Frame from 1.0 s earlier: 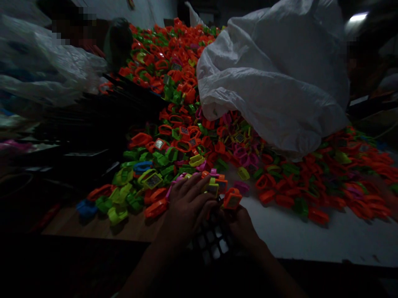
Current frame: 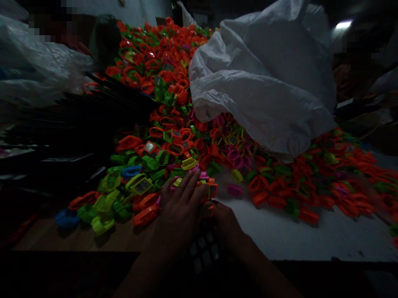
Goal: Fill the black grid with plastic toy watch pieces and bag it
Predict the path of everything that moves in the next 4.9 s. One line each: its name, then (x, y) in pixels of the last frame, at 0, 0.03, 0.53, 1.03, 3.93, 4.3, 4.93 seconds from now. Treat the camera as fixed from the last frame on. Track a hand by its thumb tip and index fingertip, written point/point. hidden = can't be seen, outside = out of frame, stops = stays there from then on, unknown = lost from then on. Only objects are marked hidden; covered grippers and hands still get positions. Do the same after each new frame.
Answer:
left hand: (210, 199)/(211, 188) (212, 199)/(213, 186) (215, 196)/(218, 183) (213, 196)/(218, 182) (211, 197)/(210, 176) (212, 197)/(209, 178) (200, 194)/(209, 178)
right hand: (207, 214)/(200, 216) (208, 213)/(201, 216) (224, 201)/(217, 199) unknown

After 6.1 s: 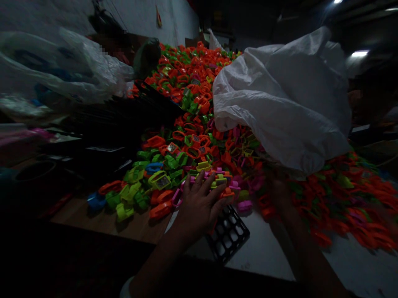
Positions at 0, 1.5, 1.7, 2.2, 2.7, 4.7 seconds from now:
pink toy watch: hidden hidden (251, 174) (240, 208) hidden hidden
left hand: (224, 200)/(227, 184) (228, 201)/(228, 185) (229, 201)/(229, 186) (230, 200)/(230, 186) (237, 202)/(233, 179) (234, 200)/(235, 182)
right hand: (265, 175)/(262, 173) (250, 173)/(246, 170) (260, 188)/(257, 186) (222, 221)/(228, 222) (222, 221)/(215, 222) (251, 175)/(247, 172)

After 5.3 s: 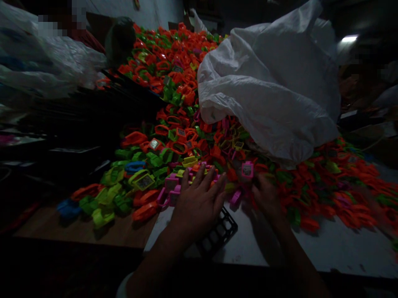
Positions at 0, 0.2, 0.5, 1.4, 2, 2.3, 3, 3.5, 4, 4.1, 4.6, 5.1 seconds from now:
pink toy watch: (247, 171) (236, 189) (234, 191) hidden hidden hidden (228, 193) stops
orange toy watch: hidden hidden hidden hidden (239, 219) (212, 231) hidden hidden hidden hidden hidden hidden
pink toy watch: hidden hidden hidden hidden hidden hidden hidden hidden hidden hidden (252, 168) (224, 221)
left hand: (224, 193)/(226, 175) (223, 192)/(225, 174) (224, 194)/(225, 175) (231, 200)/(235, 191) (233, 191)/(235, 186) (232, 193)/(236, 186) (232, 210)/(233, 190) (230, 206)/(233, 190) (229, 206)/(234, 190) (230, 207)/(233, 190) (228, 207)/(225, 183) (222, 204)/(223, 183)
right hand: (247, 184)/(245, 181) (229, 202)/(227, 194) (226, 204)/(224, 190) (227, 159)/(228, 155) (222, 225)/(224, 220) (198, 237)/(195, 227) (218, 234)/(208, 229) (240, 192)/(235, 191) (233, 163)/(227, 161) (235, 164)/(229, 163) (254, 183)/(250, 181) (212, 232)/(209, 234)

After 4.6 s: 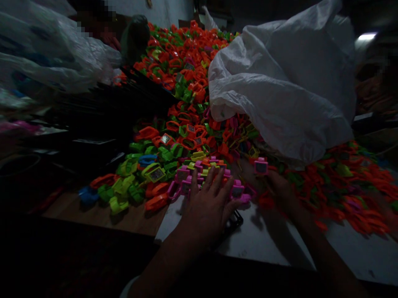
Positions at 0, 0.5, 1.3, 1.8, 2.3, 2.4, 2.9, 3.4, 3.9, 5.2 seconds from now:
pink toy watch: (261, 166) (231, 216) hidden hidden hidden hidden hidden hidden hidden hidden
pink toy watch: hidden hidden hidden (255, 207) (233, 213) hidden hidden hidden hidden hidden
left hand: (238, 202)/(235, 179) (231, 198)/(232, 179) (233, 199)/(236, 182) (233, 198)/(236, 180) (233, 199)/(236, 181) (244, 201)/(239, 179) (244, 199)/(242, 180) (243, 196)/(243, 180) (241, 194)/(242, 181) (245, 200)/(242, 180)
right hand: (262, 181)/(257, 180) (220, 225)/(216, 227) (246, 180)/(243, 181) (244, 209)/(246, 202) (224, 219)/(221, 215) (222, 219)/(218, 212) (238, 203)/(232, 204) (251, 166)/(252, 166) (231, 215)/(230, 207) (225, 214)/(219, 219)

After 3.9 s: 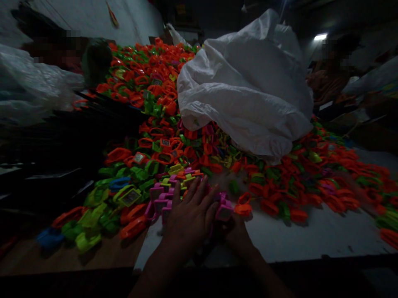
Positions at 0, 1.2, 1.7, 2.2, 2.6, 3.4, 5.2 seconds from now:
left hand: (217, 203)/(219, 188) (221, 208)/(218, 187) (222, 208)/(218, 189) (229, 209)/(218, 186) (223, 203)/(223, 187) (228, 204)/(221, 185) (222, 224)/(219, 196)
right hand: (214, 225)/(213, 217) (209, 226)/(203, 232) unknown

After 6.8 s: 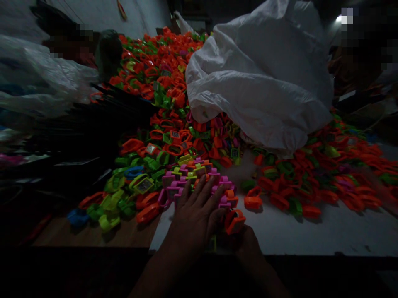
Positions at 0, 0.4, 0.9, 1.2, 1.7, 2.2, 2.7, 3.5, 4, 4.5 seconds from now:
orange toy watch: (234, 221) (223, 231) hidden hidden hidden hidden hidden hidden hidden hidden
green toy watch: hidden hidden hidden hidden (255, 150) (241, 214) (230, 228) hidden hidden hidden
yellow toy watch: hidden hidden hidden hidden hidden hidden hidden (255, 176) (236, 220) (235, 226)
left hand: (223, 210)/(225, 186) (226, 210)/(226, 185) (235, 212)/(232, 186) (233, 210)/(234, 187) (233, 209)/(234, 188) (229, 206)/(233, 188) (234, 210)/(232, 186) (229, 206)/(233, 187) (229, 204)/(232, 185) (242, 210)/(243, 188)
right hand: (220, 230)/(217, 232) (214, 234)/(209, 229) (248, 190)/(241, 189) (241, 152)/(230, 145) (251, 162)/(249, 157) (226, 226)/(222, 219) (220, 231)/(213, 224) (243, 187)/(243, 186) (232, 219)/(228, 224) (227, 223)/(218, 220)

